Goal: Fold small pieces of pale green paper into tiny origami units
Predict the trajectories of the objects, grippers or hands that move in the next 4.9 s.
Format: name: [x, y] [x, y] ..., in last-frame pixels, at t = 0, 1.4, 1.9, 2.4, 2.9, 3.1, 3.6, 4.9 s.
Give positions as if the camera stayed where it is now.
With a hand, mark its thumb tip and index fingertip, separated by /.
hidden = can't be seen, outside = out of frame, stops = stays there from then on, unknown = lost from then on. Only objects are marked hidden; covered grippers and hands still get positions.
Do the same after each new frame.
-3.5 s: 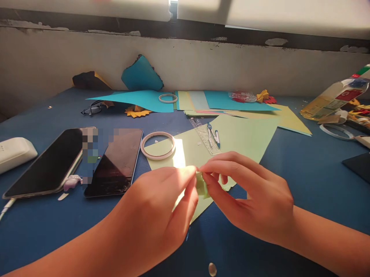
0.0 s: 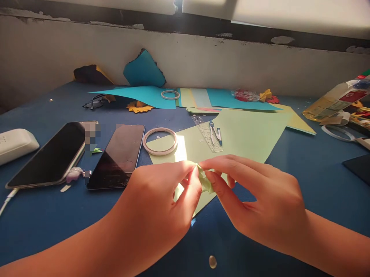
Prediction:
small pale green origami piece: [203, 178] [193, 170] [193, 170] [194, 178] [197, 184] [196, 185] [195, 185] [186, 181]
left hand: [193, 174]/[198, 179] [188, 170]/[187, 183] [185, 169]/[189, 173] [185, 174]/[190, 177] [187, 187]/[192, 190] [188, 185]/[194, 190] [186, 185]/[191, 192] [177, 171]/[169, 191]
right hand: [211, 172]/[204, 172] [218, 174]/[209, 161] [208, 187]/[201, 181] [208, 190]/[196, 185] [207, 184]/[202, 182] [208, 182]/[201, 180] [208, 178]/[201, 182] [197, 183]/[191, 178]

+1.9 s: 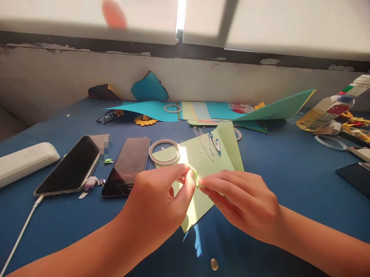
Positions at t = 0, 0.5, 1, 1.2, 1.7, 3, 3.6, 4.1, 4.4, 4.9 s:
small pale green origami piece: [195, 178] [197, 185] [199, 190] [198, 191] [198, 191] [190, 189] stops
thin white tape roll: [165, 152] [165, 152] [165, 152] [165, 152] [165, 152] [165, 152] [171, 152] [188, 159] [187, 159] [183, 159]
left hand: [189, 177]/[193, 181] [189, 181]/[193, 184] [191, 192]/[196, 196] [192, 191]/[197, 196] [190, 191]/[195, 197] [182, 179]/[175, 197] [173, 159]/[174, 165] [193, 165]/[188, 176] [191, 163]/[192, 174] [185, 165]/[184, 175]
right hand: [209, 192]/[203, 187] [209, 195]/[199, 190] [208, 190]/[203, 188] [209, 189]/[203, 187] [208, 185]/[203, 188] [199, 190]/[195, 186] [205, 175]/[199, 176] [205, 168]/[195, 165] [204, 168]/[196, 166] [197, 164]/[194, 168]

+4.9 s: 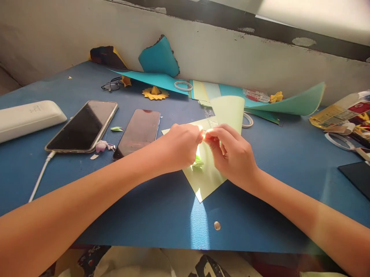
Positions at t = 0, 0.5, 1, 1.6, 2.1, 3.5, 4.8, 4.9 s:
thin white tape roll: [198, 131] [209, 125] [208, 124] [204, 126] hidden [187, 119] stops
left hand: [195, 140]/[194, 149] [204, 132]/[201, 145] [201, 130]/[201, 144] [200, 136]/[201, 149] unknown
right hand: [209, 139]/[206, 142] [220, 136]/[212, 139] [218, 134]/[213, 124] [215, 132]/[211, 136] [219, 141]/[208, 150] [233, 145]/[212, 139] [256, 125]/[217, 135] [256, 125]/[215, 136]

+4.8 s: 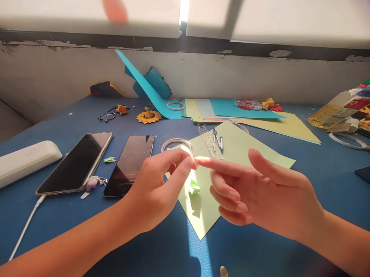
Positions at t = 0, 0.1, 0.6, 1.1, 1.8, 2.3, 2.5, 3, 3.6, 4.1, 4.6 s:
tiny piece of double-sided tape: [196, 160] [196, 160] [197, 169] [208, 175] [206, 181] [206, 179] [208, 182] [208, 185] [210, 192] [210, 192] hidden
left hand: [191, 161]/[195, 178] [193, 159]/[196, 178] [193, 172]/[190, 191] [200, 180]/[203, 194] [194, 183]/[191, 202] [196, 194]/[200, 198] [199, 193]/[204, 193] [198, 197]/[201, 199] [198, 204]/[209, 210] [197, 206]/[209, 211] [183, 174]/[173, 187]
right hand: [245, 152]/[204, 169] [244, 152]/[202, 170] [233, 165]/[207, 157] [213, 186]/[208, 183] [209, 193]/[212, 192] [209, 191]/[202, 186] [210, 193]/[205, 190] [209, 198]/[208, 198] [211, 203]/[215, 206] [210, 200]/[211, 203] [222, 180]/[222, 193]

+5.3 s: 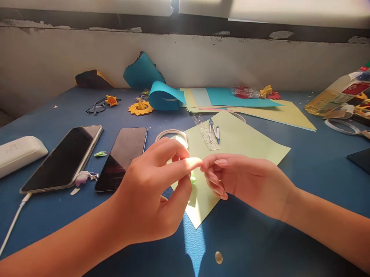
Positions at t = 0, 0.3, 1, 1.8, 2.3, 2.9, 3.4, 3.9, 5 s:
small pale green origami piece: [193, 178] [193, 178] [198, 144] [203, 161] [195, 172] [198, 167] [203, 177] [201, 172] [193, 174]
left hand: [185, 170]/[210, 168] [184, 169]/[209, 167] [180, 156]/[190, 150] [204, 165]/[205, 178] [195, 169]/[184, 179] [202, 160]/[206, 175] [199, 165]/[197, 182] [204, 176]/[205, 191] [189, 177]/[193, 181]
right hand: [215, 163]/[207, 174] [217, 157]/[205, 167] [197, 155]/[196, 134] [199, 165]/[198, 130] [205, 175]/[201, 134] [206, 172]/[211, 133] [209, 170]/[202, 142] [209, 168]/[201, 140] [216, 185]/[195, 173]

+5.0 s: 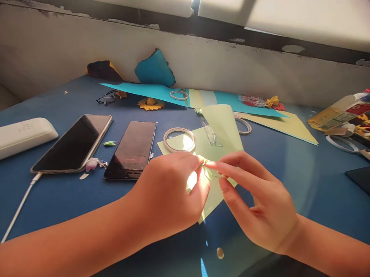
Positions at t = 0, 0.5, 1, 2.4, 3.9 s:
small pale green origami piece: [206, 169] [207, 159] [207, 160] [210, 163] [213, 176]
left hand: [199, 172]/[202, 177] [201, 164]/[203, 166] [201, 160]/[207, 160] [203, 164]/[208, 161] [207, 173]/[205, 181]
right hand: [226, 182]/[208, 168] [238, 185]/[211, 158] [238, 186]/[212, 159] [239, 189]/[213, 167] [243, 190]/[216, 172]

